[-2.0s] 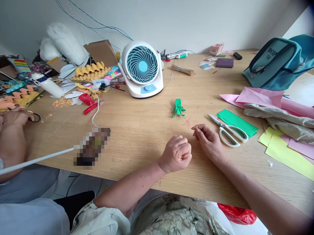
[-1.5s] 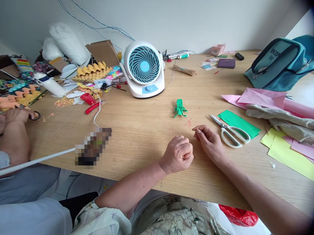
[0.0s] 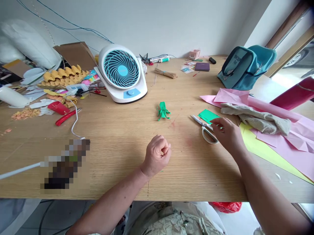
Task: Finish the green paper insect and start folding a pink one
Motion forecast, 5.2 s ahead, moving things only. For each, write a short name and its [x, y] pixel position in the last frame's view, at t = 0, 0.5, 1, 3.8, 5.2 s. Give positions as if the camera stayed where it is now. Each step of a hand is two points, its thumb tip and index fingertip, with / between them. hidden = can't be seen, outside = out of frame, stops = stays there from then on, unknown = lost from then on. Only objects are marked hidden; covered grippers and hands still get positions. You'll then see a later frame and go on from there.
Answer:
white-handled scissors: [206, 129] [202, 130] [203, 129] [222, 120] [222, 120]
creased pink paper square: [232, 97] [232, 97] [232, 97] [186, 139] [184, 146]
left hand: [168, 145]/[162, 154] [167, 144]/[162, 153] [162, 138]/[158, 146] [182, 150]/[181, 142] [179, 147]/[177, 141]
right hand: [211, 124]/[210, 124] [206, 133]/[203, 129] [206, 132]/[203, 128] [200, 140]/[201, 143] [197, 144]/[198, 148]

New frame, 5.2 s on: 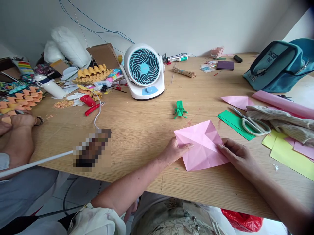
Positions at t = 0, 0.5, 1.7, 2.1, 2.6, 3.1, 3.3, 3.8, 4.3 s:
creased pink paper square: [202, 146] [203, 149] [207, 158] [205, 158] [207, 156] [205, 156] [202, 153] [197, 154] [196, 153]
left hand: [197, 146]/[194, 141] [197, 149]/[196, 144] [201, 152]/[197, 145] [200, 151]/[196, 139] [200, 153]/[194, 139] [196, 152]/[192, 137] [192, 148]/[188, 135] [179, 141]/[180, 134] [175, 137]/[177, 130]
right hand: [217, 146]/[217, 150] [216, 149]/[217, 154] [213, 153]/[214, 152] [214, 149]/[212, 140] [215, 148]/[216, 135] [215, 147]/[215, 137] [220, 142]/[219, 136] [211, 120]/[210, 119] [204, 122]/[203, 122]

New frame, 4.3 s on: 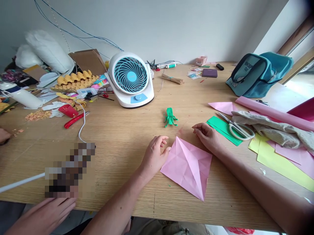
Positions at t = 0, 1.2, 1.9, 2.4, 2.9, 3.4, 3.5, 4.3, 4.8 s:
left hand: [167, 148]/[168, 140] [200, 210]/[201, 168] [200, 202]/[201, 168] [196, 196]/[201, 167] [197, 195]/[201, 167] [198, 201]/[200, 171] [197, 200]/[200, 171] [196, 177]/[195, 163] [195, 176]/[193, 160]
right hand: [195, 130]/[193, 130] [194, 130]/[192, 132] [193, 131]/[192, 132] [194, 132]/[192, 133] [194, 131]/[193, 132] [203, 133]/[202, 135] [203, 132]/[202, 134] [199, 135]/[197, 137] [200, 138]/[198, 138]

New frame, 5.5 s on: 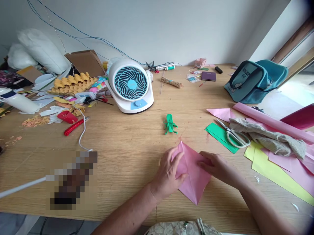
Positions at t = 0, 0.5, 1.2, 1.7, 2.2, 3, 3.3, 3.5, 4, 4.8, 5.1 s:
creased pink paper square: [190, 170] [180, 157] [182, 160] [183, 161] [183, 152] [197, 155] [194, 153] [193, 151] [193, 154] [188, 157] [187, 168]
left hand: [186, 174]/[183, 153] [171, 153]/[168, 150] [176, 155]/[171, 152] [176, 155]/[174, 152] [174, 153]/[172, 147] [179, 160]/[176, 164] [176, 156]/[173, 160] [174, 154]/[172, 155] [174, 162]/[177, 163] [183, 167]/[177, 151] [185, 173]/[183, 166]
right hand: [197, 163]/[207, 167] [194, 153]/[190, 151] [191, 160]/[194, 163] [194, 157]/[194, 161] [196, 158]/[194, 155] [211, 148]/[206, 148] [209, 148]/[208, 152] [213, 152]/[212, 154] [216, 161]/[211, 159] [202, 163]/[194, 149] [196, 173]/[192, 166]

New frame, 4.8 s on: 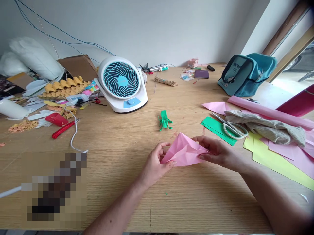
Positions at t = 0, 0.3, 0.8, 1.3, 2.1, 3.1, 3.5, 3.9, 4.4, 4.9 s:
creased pink paper square: [184, 151] [183, 163] [181, 160] [179, 156] [178, 159] [173, 162] [172, 162] [173, 162] [173, 162] [176, 152]
left hand: [178, 162]/[172, 147] [181, 169]/[179, 162] [177, 165]/[176, 158] [167, 160]/[170, 156] [171, 157]/[175, 143] [166, 156]/[170, 157] [163, 155]/[166, 159] [162, 159]/[167, 159] [163, 159]/[166, 159] [164, 152]/[165, 148]
right hand: [198, 156]/[189, 143] [193, 168]/[188, 161] [185, 161]/[187, 158] [188, 155]/[185, 147] [185, 161]/[186, 160] [186, 162]/[183, 163] [189, 164]/[184, 164] [191, 165]/[185, 166] [191, 164]/[187, 165] [194, 158]/[193, 160]

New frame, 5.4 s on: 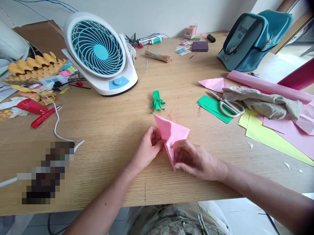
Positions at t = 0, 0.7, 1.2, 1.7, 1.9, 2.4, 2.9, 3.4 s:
creased pink paper square: [171, 138] [174, 150] [174, 149] [174, 148] [174, 148] [175, 147] [173, 146] [170, 148]
left hand: [164, 140]/[160, 136] [166, 144]/[169, 146] [164, 146]/[163, 148] [162, 146]/[166, 143] [162, 146]/[167, 143] [165, 147]/[166, 144] [159, 143]/[165, 149] [161, 148]/[160, 153]
right hand: [178, 162]/[175, 151] [182, 150]/[180, 152] [178, 141]/[179, 139] [178, 140]/[177, 134] [178, 139]/[178, 135] [180, 140]/[178, 134] [187, 144]/[177, 140] [189, 146]/[188, 148]

